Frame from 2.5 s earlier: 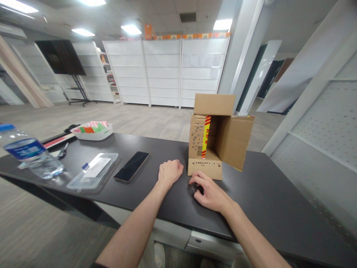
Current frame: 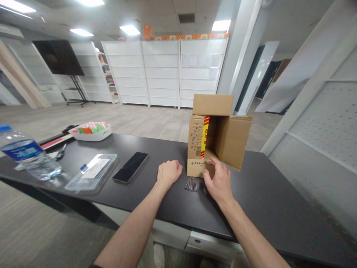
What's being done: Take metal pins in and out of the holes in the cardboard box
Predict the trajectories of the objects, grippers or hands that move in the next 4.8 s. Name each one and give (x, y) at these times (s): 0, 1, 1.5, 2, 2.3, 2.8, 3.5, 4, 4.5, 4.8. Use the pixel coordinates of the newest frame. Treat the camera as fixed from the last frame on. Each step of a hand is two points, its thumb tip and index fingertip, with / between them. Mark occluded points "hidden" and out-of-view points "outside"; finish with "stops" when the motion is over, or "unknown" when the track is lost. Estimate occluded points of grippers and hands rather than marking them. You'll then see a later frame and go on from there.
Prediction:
metal pin: hidden hidden hidden hidden (212, 163) (212, 164) (212, 163) (200, 175) (198, 181) (196, 184)
right hand: (207, 171)/(209, 158) (211, 166)/(210, 158) (213, 163)/(210, 158) (213, 163)/(211, 157) (211, 165)/(210, 158) (212, 167)/(209, 163) (212, 166)/(210, 163) (203, 177)/(200, 178) (203, 181)/(199, 181) (201, 184)/(199, 185)

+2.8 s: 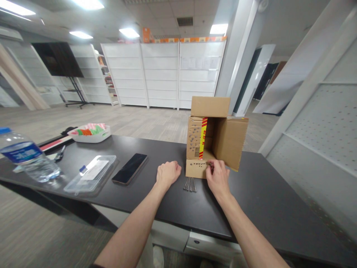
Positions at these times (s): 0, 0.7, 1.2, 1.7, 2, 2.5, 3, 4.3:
metal pin: (211, 165) (210, 164) (199, 176) (197, 182) (195, 184) stops
right hand: (210, 167)/(208, 163) (211, 166)/(208, 164) (202, 178)/(198, 179) (201, 182)/(198, 182) (200, 185)/(198, 186) (199, 188)/(196, 187) (198, 188)/(196, 187) (199, 178)/(197, 179)

